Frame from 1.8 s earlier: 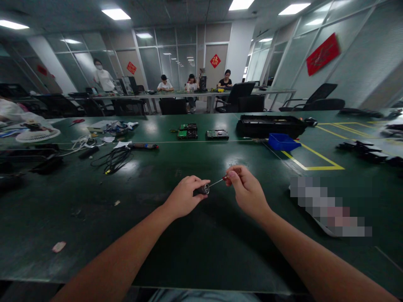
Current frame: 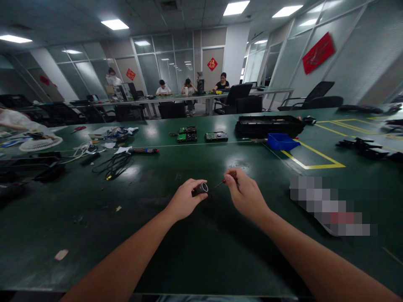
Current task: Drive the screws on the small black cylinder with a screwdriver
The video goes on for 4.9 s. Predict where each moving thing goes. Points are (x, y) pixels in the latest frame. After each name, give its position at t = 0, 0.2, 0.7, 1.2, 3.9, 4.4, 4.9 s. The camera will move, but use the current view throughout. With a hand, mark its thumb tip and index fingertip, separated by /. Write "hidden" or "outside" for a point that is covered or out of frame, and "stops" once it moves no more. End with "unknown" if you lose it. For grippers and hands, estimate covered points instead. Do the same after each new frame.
small red-handled screwdriver: (223, 182) (224, 181) (228, 175) (229, 174) (223, 180) stops
small black cylinder: (200, 189) (192, 179) (206, 194) hidden hidden hidden hidden
left hand: (205, 195)/(208, 182) (196, 181)/(196, 174) (214, 198)/(215, 194) (215, 197)/(212, 195) unknown
right hand: (226, 176)/(224, 178) (228, 175)/(225, 177) (233, 171)/(230, 172) (234, 170)/(231, 171) (227, 173)/(224, 176) stops

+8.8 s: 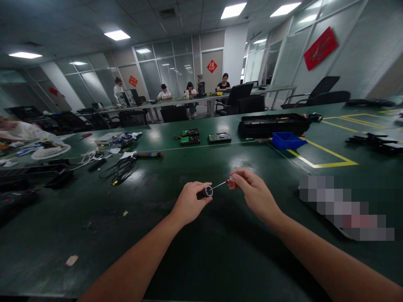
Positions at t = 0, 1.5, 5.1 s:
small red-handled screwdriver: (227, 181) (233, 173) (230, 178)
small black cylinder: (205, 193) (238, 226) hidden
left hand: (210, 199)/(213, 185) (245, 233)/(246, 221) unknown
right hand: (232, 174)/(229, 174) (242, 170)/(239, 169) (237, 172)/(233, 173)

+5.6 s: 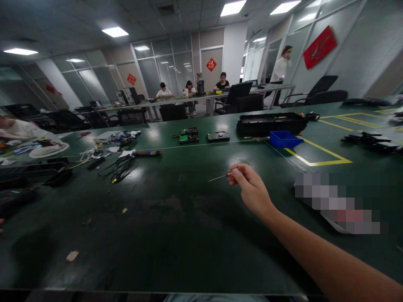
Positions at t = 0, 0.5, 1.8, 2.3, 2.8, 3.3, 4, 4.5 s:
small red-handled screwdriver: (227, 174) (227, 176) (222, 180) (220, 182) (220, 184) (222, 186) (224, 181) (224, 179)
small black cylinder: hidden (36, 193) (199, 192) stops
right hand: (233, 170)/(230, 170) (232, 170)/(229, 172) (227, 175)/(224, 174) (225, 178)/(221, 177) (221, 185)/(222, 185) (223, 181)/(221, 177) (228, 172)/(226, 177) (226, 171)/(225, 176)

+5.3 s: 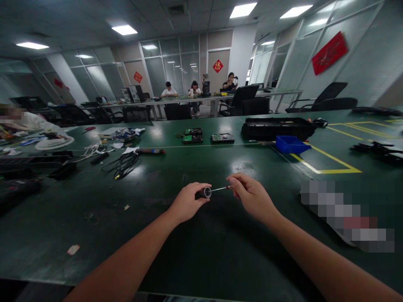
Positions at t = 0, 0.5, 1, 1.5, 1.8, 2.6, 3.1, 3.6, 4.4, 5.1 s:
right hand: (231, 179)/(227, 183) (231, 176)/(229, 181) (235, 172)/(232, 179) (231, 176)/(229, 184) (232, 181)/(227, 179) (235, 173)/(232, 178) (233, 175)/(230, 178) (232, 178)/(229, 179) (231, 182)/(229, 184) (231, 179)/(228, 181)

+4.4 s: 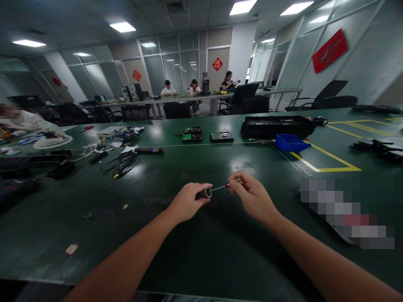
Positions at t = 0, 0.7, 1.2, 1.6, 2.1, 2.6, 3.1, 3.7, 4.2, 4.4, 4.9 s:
right hand: (231, 181)/(228, 183) (231, 178)/(228, 179) (233, 172)/(232, 178) (234, 171)/(233, 176) (231, 174)/(229, 180) (231, 178)/(227, 177) (229, 178)/(226, 179) (235, 170)/(234, 176) (232, 175)/(229, 179) (230, 178)/(227, 181) (231, 178)/(228, 181)

